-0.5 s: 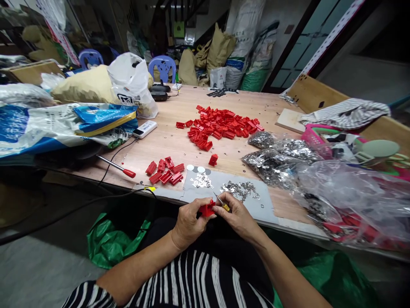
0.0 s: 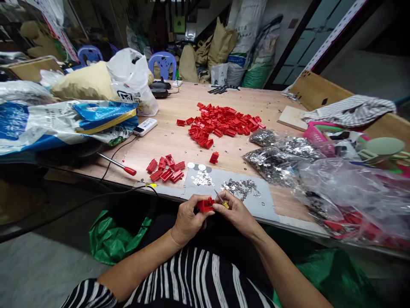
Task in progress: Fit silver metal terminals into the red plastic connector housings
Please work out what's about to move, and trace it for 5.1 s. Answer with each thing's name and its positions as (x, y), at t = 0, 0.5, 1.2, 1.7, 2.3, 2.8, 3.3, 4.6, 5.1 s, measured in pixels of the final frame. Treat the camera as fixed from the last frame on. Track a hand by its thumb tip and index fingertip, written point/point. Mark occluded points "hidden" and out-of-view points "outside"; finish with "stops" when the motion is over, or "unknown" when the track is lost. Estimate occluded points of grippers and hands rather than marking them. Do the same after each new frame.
red plastic connector housing: (205, 205) (207, 213) (194, 199) (194, 193) (200, 196) (202, 198) (202, 199) (195, 195) (187, 192)
small yellow-handled screwdriver: (222, 201) (222, 206) (217, 181) (217, 188) (216, 200) (219, 202) (219, 200) (201, 200) (210, 193)
left hand: (213, 212)/(210, 199) (215, 222)/(212, 210) (201, 204)/(194, 194) (197, 195)/(194, 184) (201, 196)/(201, 183) (203, 197)/(204, 184) (204, 199)/(205, 185) (198, 200)/(202, 190) (195, 195)/(192, 187)
right hand: (214, 203)/(219, 204) (214, 212)/(218, 209) (217, 184)/(218, 185) (212, 189)/(211, 189) (215, 204)/(207, 204) (212, 206)/(211, 202) (213, 202)/(212, 201) (205, 201)/(200, 202) (210, 196)/(203, 193)

